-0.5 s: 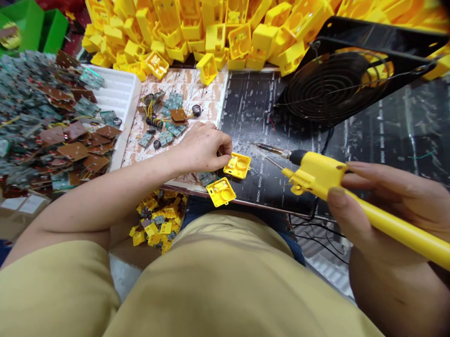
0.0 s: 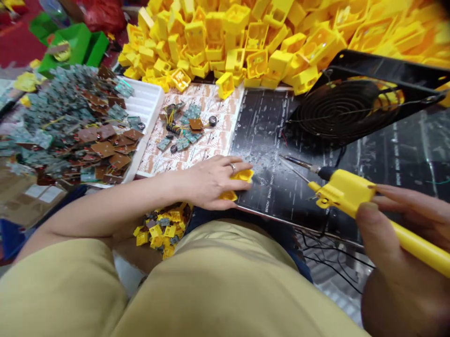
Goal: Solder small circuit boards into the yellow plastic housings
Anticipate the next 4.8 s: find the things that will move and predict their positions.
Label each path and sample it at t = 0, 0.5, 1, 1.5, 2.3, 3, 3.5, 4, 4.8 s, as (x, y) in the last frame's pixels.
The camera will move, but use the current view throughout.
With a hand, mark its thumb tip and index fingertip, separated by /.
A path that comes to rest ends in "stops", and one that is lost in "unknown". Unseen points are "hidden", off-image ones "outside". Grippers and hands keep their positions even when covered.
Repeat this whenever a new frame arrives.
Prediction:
yellow soldering gun: (336, 185) (337, 180) (339, 175) (358, 167) (280, 164) (294, 158) (259, 153) (275, 160) (284, 164)
yellow plastic housing: hidden hidden hidden (226, 178) (231, 172) (235, 173) stops
yellow plastic housing: hidden hidden (241, 84) (258, 163) (257, 182) (268, 185) (249, 181) (263, 188) (266, 188)
small wired circuit board: (196, 124) (196, 124) (196, 124) (196, 124) (196, 124) (192, 101) (164, 46) hidden hidden
left hand: (228, 206)/(241, 192) (228, 86)/(226, 52) (244, 95)/(245, 77) (263, 147)/(260, 146) (234, 180)/(231, 155) (192, 105)/(195, 97) (165, 52)/(171, 45) (217, 113)/(210, 108) (230, 166)/(228, 167)

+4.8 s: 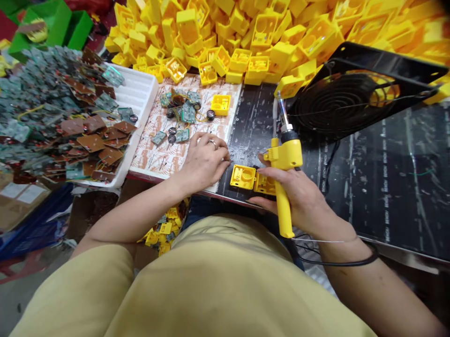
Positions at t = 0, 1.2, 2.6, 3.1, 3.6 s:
yellow soldering gun: (284, 157) (292, 201) (323, 193) (313, 200) (304, 207)
left hand: (229, 161)/(226, 162) (228, 170)/(226, 175) (233, 169)/(226, 175) (232, 168)/(231, 170) (230, 171)/(230, 173)
right hand: (253, 197)/(257, 172) (298, 221)/(308, 216) (322, 218)/(327, 209) unknown

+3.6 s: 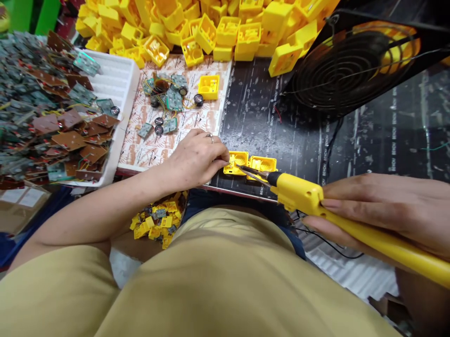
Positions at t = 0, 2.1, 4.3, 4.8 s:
yellow soldering gun: (300, 195) (296, 182) (329, 146) (293, 142)
yellow plastic housing: (236, 163) (235, 165) (236, 167) (213, 157)
left hand: (222, 161)/(222, 164) (221, 157)/(222, 158) (225, 161)/(224, 160) (199, 109)/(194, 103)
right hand: (309, 212)/(316, 212) (306, 207)/(304, 191) (289, 182)/(292, 169) (261, 179)/(263, 157)

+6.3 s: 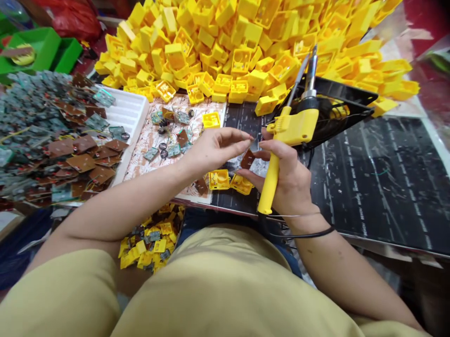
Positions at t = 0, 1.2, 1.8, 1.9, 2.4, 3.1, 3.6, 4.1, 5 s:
yellow soldering gun: (293, 129) (304, 213) (281, 215) (305, 213) (291, 217) (311, 205) (308, 200) (285, 204) (309, 198)
left hand: (256, 146)/(254, 147) (226, 180)/(226, 183) (228, 181)/(226, 183) (228, 181)/(227, 183) (227, 180)/(225, 182) (227, 181)/(224, 183) (230, 174)/(228, 177) stops
right hand: (239, 173)/(258, 144) (304, 237)/(311, 212) (293, 234)/(304, 234) (307, 232)/(312, 230) (298, 232)/(305, 236) (310, 229)/(317, 222) (309, 217)/(324, 190) (289, 222)/(297, 221) (310, 214)/(325, 200)

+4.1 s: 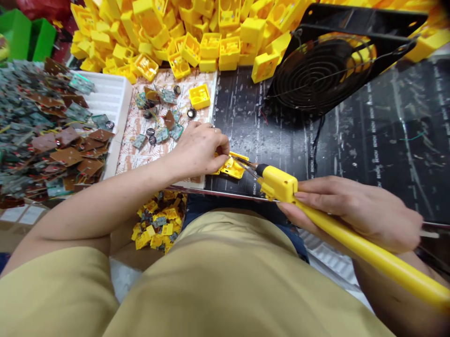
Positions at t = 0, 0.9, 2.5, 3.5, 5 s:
yellow soldering gun: (279, 184) (309, 175) (351, 139) (285, 143) (245, 136)
yellow plastic housing: (200, 96) (200, 96) hidden (209, 169) (218, 165)
yellow plastic housing: hidden hidden (246, 155) (260, 169) (242, 169)
left hand: (223, 156)/(222, 157) (224, 156)/(222, 159) (234, 96)/(226, 95) (217, 188)/(213, 147) (179, 157)/(182, 145)
right hand: (283, 203)/(292, 202) (308, 193)/(330, 176) (300, 171)/(314, 150) (257, 183)/(256, 164) (230, 172)/(222, 159)

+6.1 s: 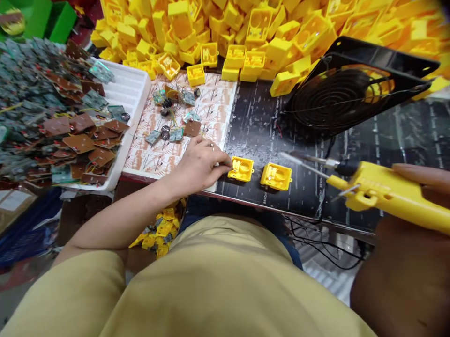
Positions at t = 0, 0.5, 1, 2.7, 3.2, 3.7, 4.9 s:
yellow soldering gun: hidden (309, 195) (295, 196) (316, 185) hidden hidden (339, 157)
left hand: (229, 167)/(228, 169) (230, 167)/(227, 170) (229, 169)/(228, 172) (227, 164)/(226, 166) (230, 161)/(230, 160) (231, 162)/(228, 165) (239, 167)/(238, 156)

